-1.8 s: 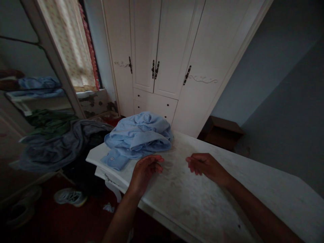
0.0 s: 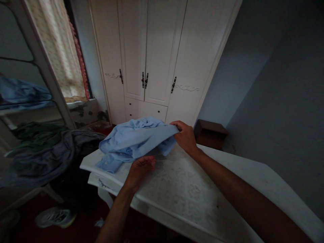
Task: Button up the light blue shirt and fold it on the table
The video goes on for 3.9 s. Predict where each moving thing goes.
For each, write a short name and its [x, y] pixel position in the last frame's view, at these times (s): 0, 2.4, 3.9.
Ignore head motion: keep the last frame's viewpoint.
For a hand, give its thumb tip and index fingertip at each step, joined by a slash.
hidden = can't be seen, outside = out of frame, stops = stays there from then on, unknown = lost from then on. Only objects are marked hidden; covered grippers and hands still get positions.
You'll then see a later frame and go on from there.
light blue shirt: [139, 140] [176, 181] [183, 177]
left hand: [155, 162]/[154, 158] [155, 129]/[153, 121] [179, 133]/[177, 135]
right hand: [175, 132]/[169, 125] [220, 142]/[216, 135] [213, 154]/[211, 148]

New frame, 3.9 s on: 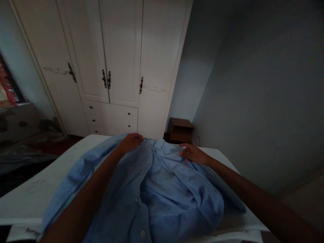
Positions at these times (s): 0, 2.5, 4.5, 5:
light blue shirt: [149, 189] hidden [138, 192] [140, 195]
right hand: [178, 154]/[178, 148] outside [178, 156]/[173, 147] [161, 148]/[158, 147]

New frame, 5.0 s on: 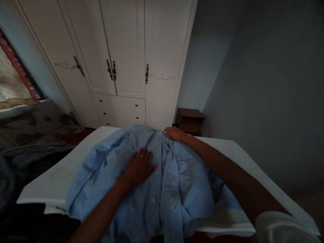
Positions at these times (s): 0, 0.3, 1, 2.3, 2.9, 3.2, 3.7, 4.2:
light blue shirt: [150, 182] [150, 178] [149, 180] [148, 180] [144, 176] [144, 176] [145, 177] [148, 178]
left hand: [155, 164]/[150, 151] [155, 166]/[151, 154] [154, 164]/[151, 155] [164, 169]/[160, 163] [157, 171]/[159, 161] stops
right hand: [169, 138]/[166, 137] [168, 125]/[168, 125] [176, 141]/[173, 138] unknown

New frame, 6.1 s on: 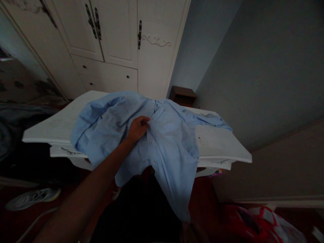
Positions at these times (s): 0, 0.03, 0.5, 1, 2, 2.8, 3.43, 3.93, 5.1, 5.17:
left hand: [148, 125]/[150, 121] [148, 125]/[150, 121] [148, 125]/[150, 120] [147, 125]/[150, 120] [141, 171]/[142, 168] [137, 165]/[141, 166] [140, 171]/[139, 179] [142, 170]/[137, 182] [144, 168]/[144, 165] unknown

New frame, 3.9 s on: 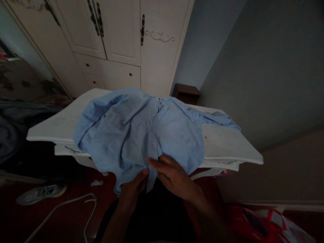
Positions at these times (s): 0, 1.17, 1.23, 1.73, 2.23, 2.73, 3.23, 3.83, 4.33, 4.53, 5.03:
left hand: [147, 170]/[141, 183] [149, 168]/[148, 165] unknown
right hand: [159, 172]/[146, 160] [162, 162]/[162, 166] [161, 162]/[160, 165] [159, 162]/[153, 160] [161, 161]/[155, 156] [164, 159]/[158, 154] [163, 159]/[160, 160] [163, 158]/[159, 160] [162, 159]/[160, 160] [161, 159]/[158, 159] [158, 160]/[157, 158]

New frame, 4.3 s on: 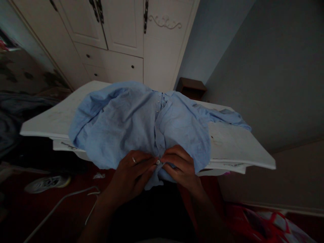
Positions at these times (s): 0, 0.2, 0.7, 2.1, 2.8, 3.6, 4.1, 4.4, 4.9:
left hand: [151, 169]/[160, 162] [158, 177]/[158, 162] [152, 166]/[157, 161] [153, 165]/[158, 159] [151, 164]/[159, 162] [154, 160]/[155, 161] [150, 160]/[152, 161] [150, 161]/[154, 161] [149, 159]/[153, 159]
right hand: [163, 161]/[160, 162] [162, 162]/[159, 162] [158, 162]/[157, 160] [164, 161]/[157, 158] [168, 160]/[160, 164] [162, 161]/[160, 153] [157, 165]/[155, 157] [159, 164]/[155, 158] [156, 161]/[154, 161]

